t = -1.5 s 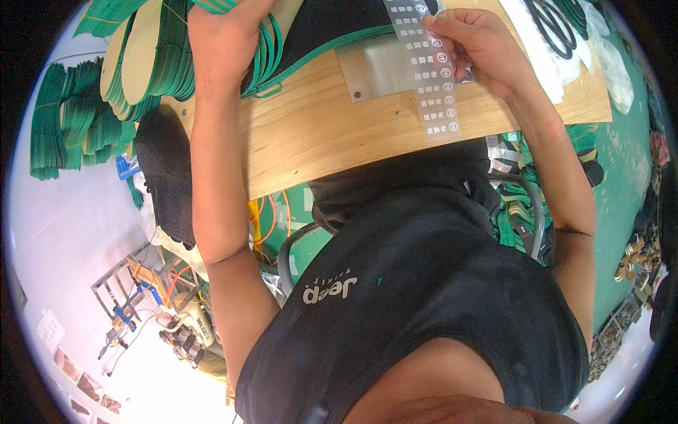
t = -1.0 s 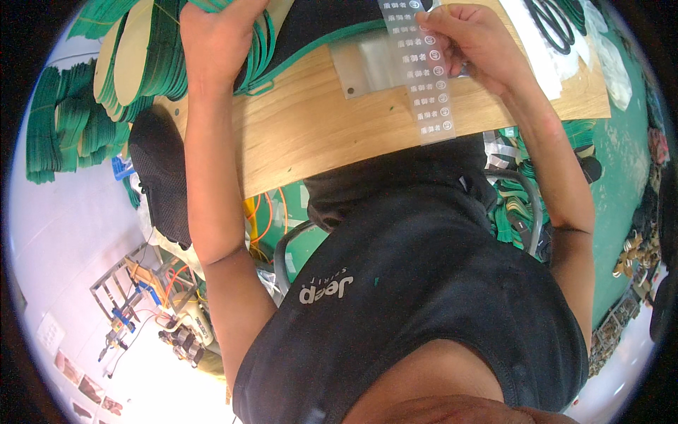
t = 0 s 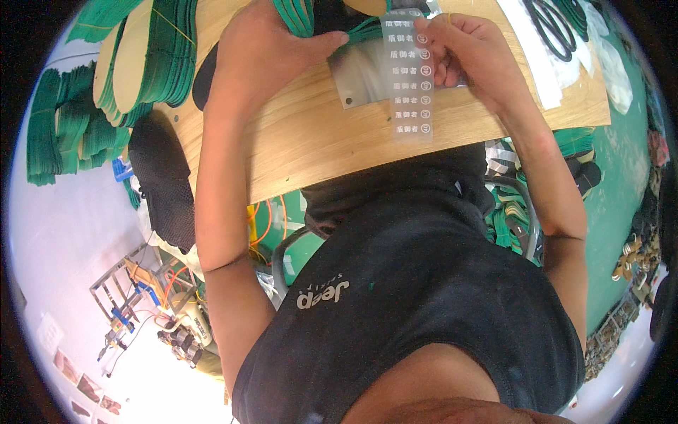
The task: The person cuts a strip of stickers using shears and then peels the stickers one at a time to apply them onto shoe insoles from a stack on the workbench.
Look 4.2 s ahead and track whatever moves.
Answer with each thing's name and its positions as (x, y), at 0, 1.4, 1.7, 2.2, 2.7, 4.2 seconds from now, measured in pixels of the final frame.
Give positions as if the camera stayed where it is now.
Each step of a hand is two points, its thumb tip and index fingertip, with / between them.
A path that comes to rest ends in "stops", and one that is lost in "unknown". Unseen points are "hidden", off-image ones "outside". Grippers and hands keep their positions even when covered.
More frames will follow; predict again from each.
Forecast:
stack of green and black insoles: (299, 19) (264, 50) (262, 51) (261, 49) (315, 23) (259, 56)
left hand: (338, 40)/outside (251, 15)/outside (243, 18)/outside (232, 9)/outside (331, 41)/outside (249, 7)/(248, 1)

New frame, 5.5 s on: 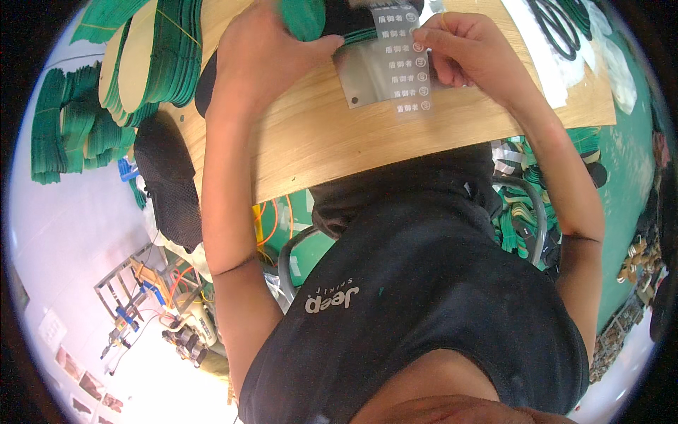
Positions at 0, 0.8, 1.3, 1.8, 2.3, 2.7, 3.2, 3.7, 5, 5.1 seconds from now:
stack of green and black insoles: (305, 19) (257, 52) (259, 56) (262, 53) (266, 58) (262, 50) (266, 54) (308, 25) (258, 57) (256, 58)
left hand: (334, 38)/outside (240, 19)/outside (246, 18)/outside (246, 16)/outside (248, 22)/(226, 4) (243, 15)/outside (252, 20)/outside (333, 42)/outside (255, 24)/outside (253, 25)/outside

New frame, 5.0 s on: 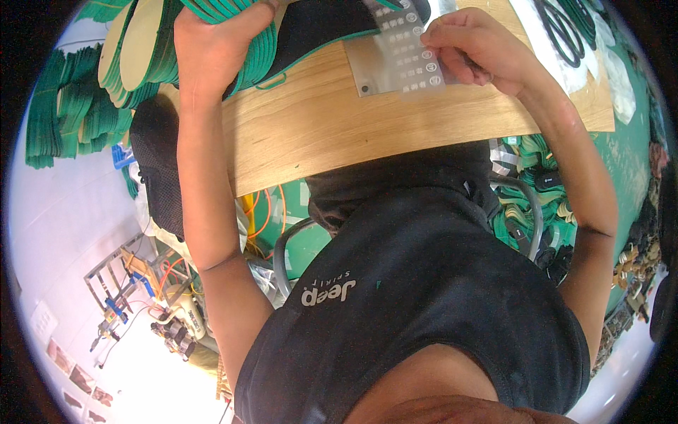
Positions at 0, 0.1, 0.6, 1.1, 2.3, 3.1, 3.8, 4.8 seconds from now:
clear strip of white logo stickers: (408, 45) (408, 43) (426, 33) hidden (487, 4) (457, 49) (423, 67) (443, 32)
stack of green and black insoles: (265, 42) (263, 42) (262, 45) (264, 35) (254, 42) (267, 11) (298, 2) (298, 2)
large black shears: (560, 31) (560, 31) (560, 31) (560, 31) (560, 31) (560, 31) (560, 46) (521, 150)
left hand: (266, 8)/outside (264, 8)/outside (264, 9)/outside (247, 5)/outside (245, 6)/outside (286, 7)/outside (429, 51)/(428, 45) (421, 10)/(416, 4)
right hand: (425, 33)/(433, 55) (425, 30)/(433, 52) (458, 12)/(456, 33) outside (509, 0)/(500, 4) (491, 36)/(482, 55) (560, 39)/(557, 31) (539, 207)/(477, 133)

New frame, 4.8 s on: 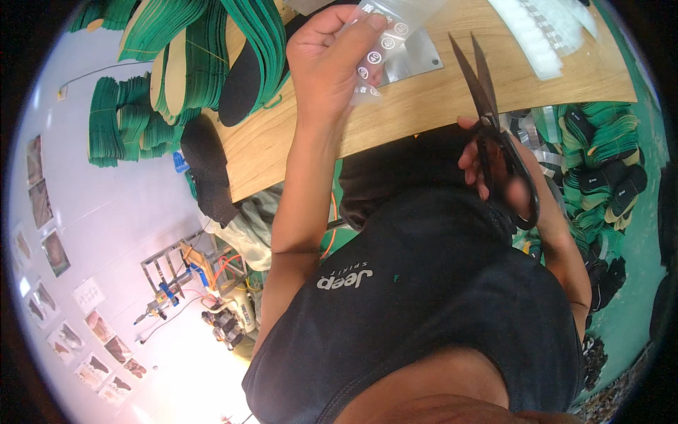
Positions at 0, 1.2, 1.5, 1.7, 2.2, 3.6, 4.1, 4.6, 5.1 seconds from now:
clear strip of white logo stickers: (387, 32) (436, 49) (444, 70) (449, 59) (476, 128) (407, 96) (373, 46) (375, 38) (381, 40)
stack of green and black insoles: (263, 48) (263, 48) (263, 48) (263, 48) (263, 48) (263, 67) (268, 70) stops
large black shears: (490, 127) (500, 123) (501, 135) (565, 165) (557, 42) outside stops
left hand: (357, 21)/(356, 16) (441, 47)/(437, 47) (463, 69)/(461, 64) (450, 58)/(444, 46) (485, 88)/(494, 85) (258, 59)/(242, 42) (252, 49)/(235, 34) (249, 50)/(234, 28) (249, 46)/(232, 33)
right hand: (516, 188)/(464, 121) (501, 189)/(481, 111) (494, 189)/(486, 124) (547, 213)/(536, 141) (539, 8)/outside (427, 101)/(430, 108) (377, 31)/(393, 46) (381, 27)/(405, 47) (386, 30)/(400, 48)

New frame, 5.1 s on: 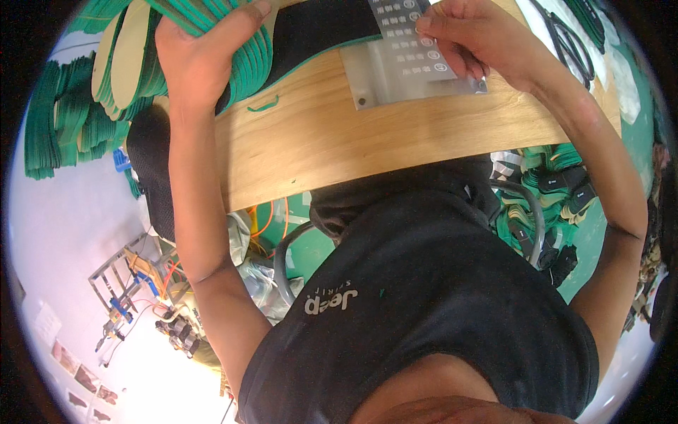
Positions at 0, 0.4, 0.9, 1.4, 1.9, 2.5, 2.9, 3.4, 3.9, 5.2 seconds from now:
clear strip of white logo stickers: (411, 38) (413, 50) (409, 49) (410, 50) (410, 49) (410, 52) (411, 52) (413, 58) (408, 55) (437, 71)
stack of green and black insoles: (258, 51) (257, 49) (251, 49) (258, 50) (262, 48) (264, 44) (265, 46) (275, 43) (317, 20) (317, 17)
left hand: (240, 13)/outside (243, 18)/outside (236, 12)/outside (248, 18)/outside (266, 23)/outside (264, 20)/(248, 6) (268, 28)/outside (275, 24)/(257, 6) (335, 47)/outside (326, 40)/outside
right hand: (421, 29)/(431, 53) (423, 30)/(442, 55) (427, 38)/(439, 63) (423, 33)/(439, 59) (422, 35)/(441, 60) (423, 38)/(441, 62) (422, 38)/(441, 62) (423, 36)/(440, 61) (424, 37)/(438, 63) (453, 64)/(450, 80)

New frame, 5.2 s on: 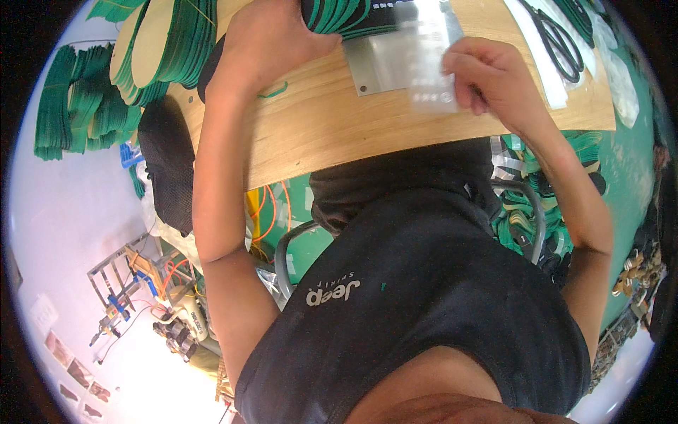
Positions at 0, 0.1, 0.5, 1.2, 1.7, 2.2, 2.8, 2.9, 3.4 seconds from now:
clear strip of white logo stickers: (431, 64) (446, 53) (398, 41) (399, 44) (397, 42) (397, 42) (402, 49) (397, 40) (399, 40)
stack of green and black insoles: (323, 16) (319, 16) (260, 48) (258, 52) (261, 50) (263, 50) (265, 46) (265, 46) (268, 42)
left hand: (331, 36)/outside (327, 31)/outside (257, 23)/(241, 6) (251, 14)/outside (252, 17)/(233, 5) (252, 18)/(236, 7) (265, 17)/outside (267, 16)/outside (262, 13)/(246, 7)
right hand: (445, 56)/(444, 72) (468, 47)/(461, 63) (412, 30)/(424, 56) (417, 35)/(426, 57) (414, 33)/(428, 54) stops

